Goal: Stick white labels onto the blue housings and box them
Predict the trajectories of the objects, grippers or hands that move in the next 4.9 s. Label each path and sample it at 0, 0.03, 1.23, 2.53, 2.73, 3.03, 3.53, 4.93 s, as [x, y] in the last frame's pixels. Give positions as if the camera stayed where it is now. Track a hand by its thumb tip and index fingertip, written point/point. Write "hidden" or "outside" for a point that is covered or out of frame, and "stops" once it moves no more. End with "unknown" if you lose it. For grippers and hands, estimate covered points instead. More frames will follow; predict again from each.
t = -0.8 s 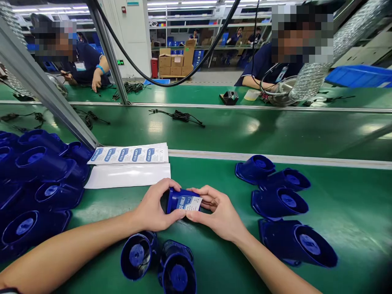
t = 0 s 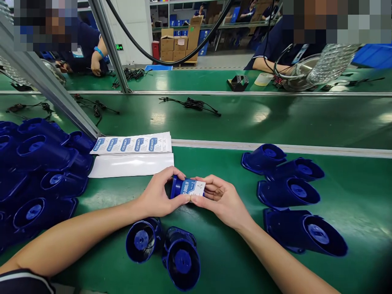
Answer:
blue plastic housing: [186, 189] [185, 189] [188, 196] [190, 202] stops
white label with blue print: [193, 188] [193, 187] [194, 201] [192, 204] [192, 204] [192, 203] [192, 203] [190, 209]
left hand: [191, 197]/[184, 181] [191, 197]/[185, 181] [195, 201]/[188, 182] [184, 182]/[188, 177] [185, 182]/[188, 176] [183, 183]/[188, 176] [185, 190]/[191, 178] [184, 197]/[186, 173]
right hand: [191, 204]/[197, 186] [191, 204]/[197, 186] [196, 197]/[198, 190] [183, 210]/[181, 186] [181, 208]/[180, 187] [180, 212]/[180, 189] [180, 209]/[182, 196] [203, 190]/[191, 185]

